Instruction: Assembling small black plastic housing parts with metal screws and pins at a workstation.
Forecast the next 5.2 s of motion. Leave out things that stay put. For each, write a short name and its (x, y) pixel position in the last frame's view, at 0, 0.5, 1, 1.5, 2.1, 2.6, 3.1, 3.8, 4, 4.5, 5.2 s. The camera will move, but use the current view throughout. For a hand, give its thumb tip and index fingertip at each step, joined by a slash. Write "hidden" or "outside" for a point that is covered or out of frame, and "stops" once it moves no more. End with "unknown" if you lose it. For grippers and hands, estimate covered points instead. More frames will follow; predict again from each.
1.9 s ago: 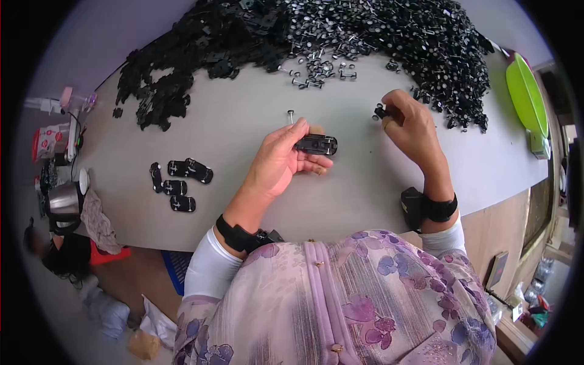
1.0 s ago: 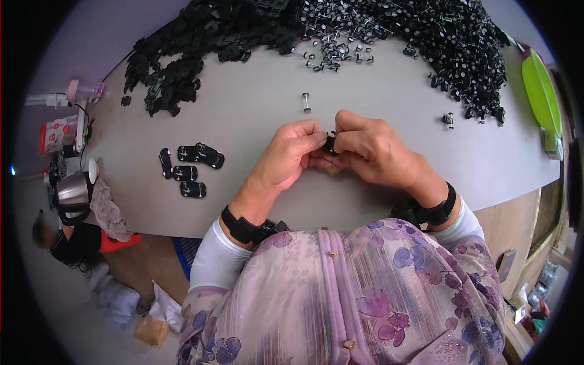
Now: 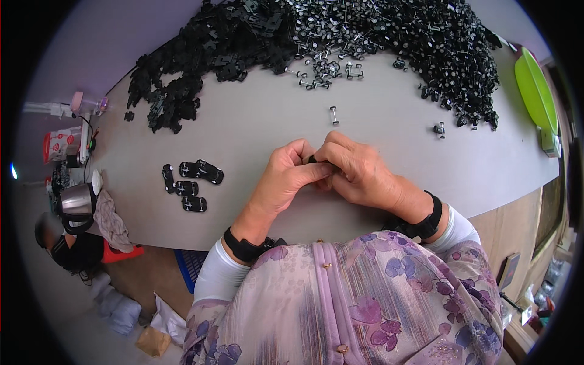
black toy car chassis: (318, 162) (198, 190) hidden hidden hidden hidden hidden hidden hidden hidden hidden
black toy car chassis: hidden hidden hidden hidden hidden hidden hidden (316, 129) (327, 132) (335, 148) (328, 140)
metal axle with wheels: (334, 116) (349, 120) (350, 127) (351, 123) (348, 123) (348, 125) (348, 124) (350, 121) (343, 128) hidden hidden
bunch of black chassis plates: (173, 103) (173, 103) (173, 103) (173, 103) (249, 100) (267, 109) (255, 112) stops
left hand: (324, 161)/(314, 165) (201, 185)/(191, 192) (215, 169)/(198, 148) (164, 133)/(147, 126) (240, 74)/(218, 73) (286, 98)/(277, 76) (282, 89)/(275, 87) (321, 124)/(320, 117) (328, 132)/(324, 127) (338, 137)/(338, 143) (325, 133)/(331, 131)
right hand: (331, 171)/(322, 163) (354, 125)/(351, 120) (354, 129)/(352, 121) (355, 126)/(354, 118) (351, 127)/(347, 118) (352, 131)/(347, 120) (352, 128)/(347, 114) (353, 133)/(349, 121) (351, 143)/(347, 129) (345, 158)/(349, 156) (396, 100)/(392, 97)

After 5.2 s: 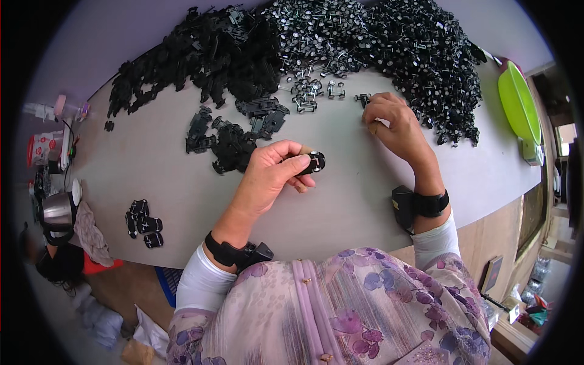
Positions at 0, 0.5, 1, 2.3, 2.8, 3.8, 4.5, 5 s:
black toy car chassis: (308, 163) (310, 157) (306, 160) hidden (189, 195) stops
black gearbox with wheels: (363, 99) (367, 119) (315, 158) hidden hidden hidden hidden hidden
metal axle with wheels: hidden hidden hidden (341, 98) (343, 119) (340, 134) (326, 161) (319, 181)
left hand: (304, 155)/(311, 153) (303, 147)/(316, 149) (300, 145)/(318, 153) (207, 174)/(197, 165) (274, 125)/(266, 118) (308, 156)/(309, 145) (309, 157)/(310, 150) (301, 147)/(302, 144)
right hand: (377, 120)/(373, 117) (372, 118)/(363, 111) (328, 164)/(326, 161) (351, 111)/(348, 106) (350, 130)/(347, 112) (349, 141)/(337, 120) (331, 170)/(330, 159) (330, 193)/(331, 183)

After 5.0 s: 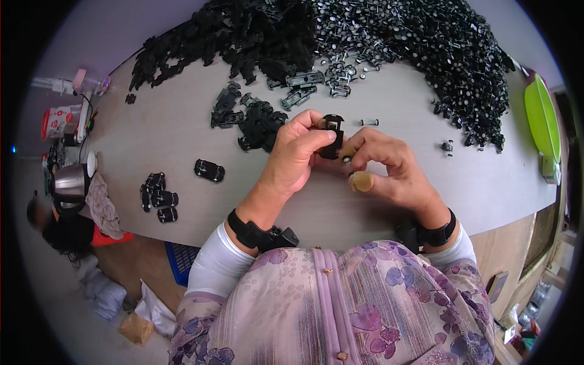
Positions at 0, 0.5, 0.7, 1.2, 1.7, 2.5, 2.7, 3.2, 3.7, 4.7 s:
black toy car chassis: (331, 136) (341, 151) (339, 154) (333, 144) (338, 141) (337, 141) (341, 144) (305, 171) (166, 153) (166, 153)
black gearbox with wheels: (447, 147) (447, 147) (447, 147) (447, 147) (446, 147) (347, 139) (347, 143) hidden hidden hidden
metal axle with wheels: (349, 166) (355, 149) hidden hidden hidden hidden hidden hidden hidden hidden
metal axle with wheels: (369, 122) (369, 122) (369, 122) (369, 122) (369, 122) (369, 122) (369, 122) (369, 122) (362, 126) (346, 135)
left hand: (333, 130)/(334, 127) (339, 136)/(342, 144) (337, 136)/(339, 146) (332, 129)/(336, 133) (325, 131)/(334, 129) (330, 127)/(343, 137) (337, 130)/(341, 145) (310, 169)/(293, 169) (224, 149)/(209, 136) (326, 136)/(325, 119)
right hand: (358, 179)/(360, 169) (360, 158)/(363, 153) (355, 163)/(360, 161) (369, 126)/(374, 117) (447, 150)/(446, 140) (363, 148)/(356, 141) (362, 154)/(357, 149) (334, 172)/(325, 153) (370, 134)/(366, 125) (351, 147)/(353, 132)

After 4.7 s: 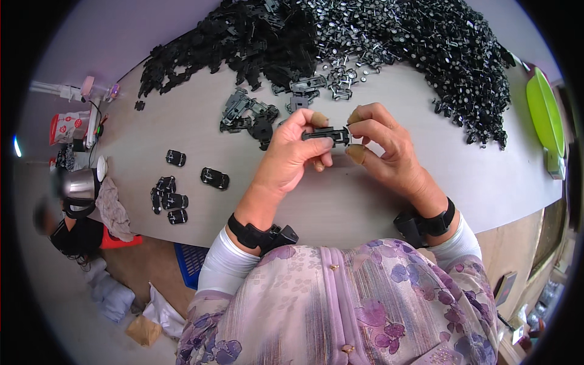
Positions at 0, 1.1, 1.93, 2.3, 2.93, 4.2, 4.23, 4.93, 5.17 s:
black toy car chassis: (325, 137) (333, 144) (333, 144) (334, 144) (344, 142) (235, 179) (227, 182) (209, 175) (209, 175)
black gearbox with wheels: hidden hidden (396, 93) (399, 91) (369, 125) hidden hidden hidden hidden
left hand: (329, 137)/(327, 121) (334, 133)/(341, 137) (330, 132)/(337, 136) (329, 128)/(335, 136) (326, 123)/(348, 134) (238, 176)/(226, 182) (229, 177)/(218, 184) (297, 109)/(296, 85) (284, 100)/(283, 78)
right hand: (353, 148)/(354, 133) (387, 83)/(384, 64) (416, 83)/(407, 72) (402, 98)/(399, 89) (388, 133)/(379, 126) (383, 109)/(379, 98) (386, 105)/(382, 95) (382, 115)/(377, 100) (381, 113)/(377, 100)

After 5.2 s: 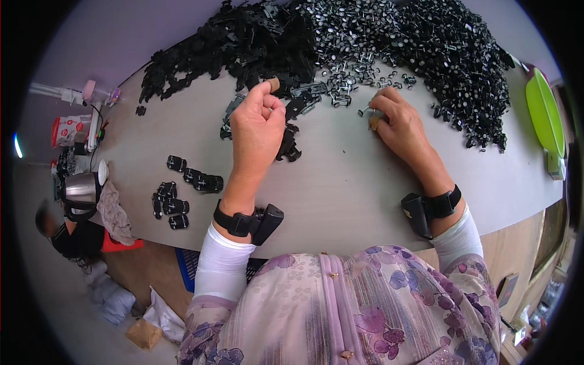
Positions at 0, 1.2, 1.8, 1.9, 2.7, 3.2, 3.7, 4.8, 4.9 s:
black toy car chassis: hidden (333, 145) (333, 160) (331, 165) (340, 150) (331, 154) (336, 154) (224, 189) (221, 182)
black gearbox with wheels: hidden hidden hidden hidden (361, 134) (337, 152) (344, 154) hidden hidden
metal axle with wheels: (373, 115) (351, 149) hidden hidden hidden hidden hidden hidden hidden
left hand: (281, 108)/(280, 86) (329, 147)/(338, 138) (332, 149)/(337, 152) (331, 153)/(335, 157) (327, 134)/(345, 143) (324, 134)/(340, 148) (326, 138)/(339, 154) (230, 185)/(221, 191) (217, 182)/(206, 185)
right hand: (378, 119)/(374, 107) (360, 161)/(351, 143) (349, 168)/(355, 167) (346, 174)/(348, 166) (378, 141)/(367, 134) (349, 162)/(343, 155) (357, 164)/(351, 157) (370, 114)/(369, 105) (364, 114)/(365, 107)

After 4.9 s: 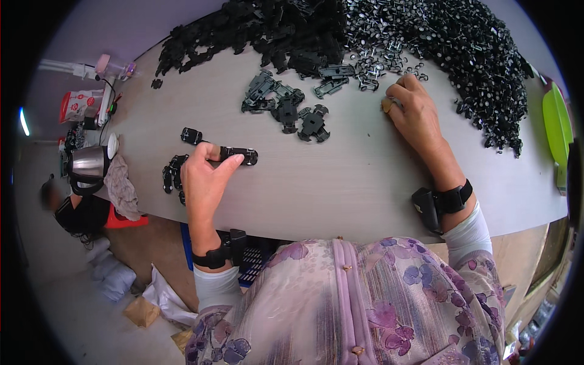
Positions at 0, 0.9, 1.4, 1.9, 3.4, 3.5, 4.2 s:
black toy car chassis: (313, 122) (323, 108) (358, 131) (359, 139) stops
black gearbox with wheels: hidden hidden hidden hidden (403, 122) (400, 125) (366, 136)
metal axle with wheels: (391, 100) (386, 118) (374, 124) (369, 135) hidden hidden hidden
left hand: (235, 156)/(223, 158) (330, 118)/(324, 92) (359, 134)/(364, 128) (361, 139)/(359, 137) (355, 131)/(364, 120) (353, 132)/(362, 121) (351, 118)/(362, 131)
right hand: (390, 102)/(391, 95) (387, 125)/(384, 113) (378, 143)/(378, 131) (379, 150)/(380, 146) (420, 125)/(409, 114) (417, 128)/(405, 119) (379, 147)/(376, 138)

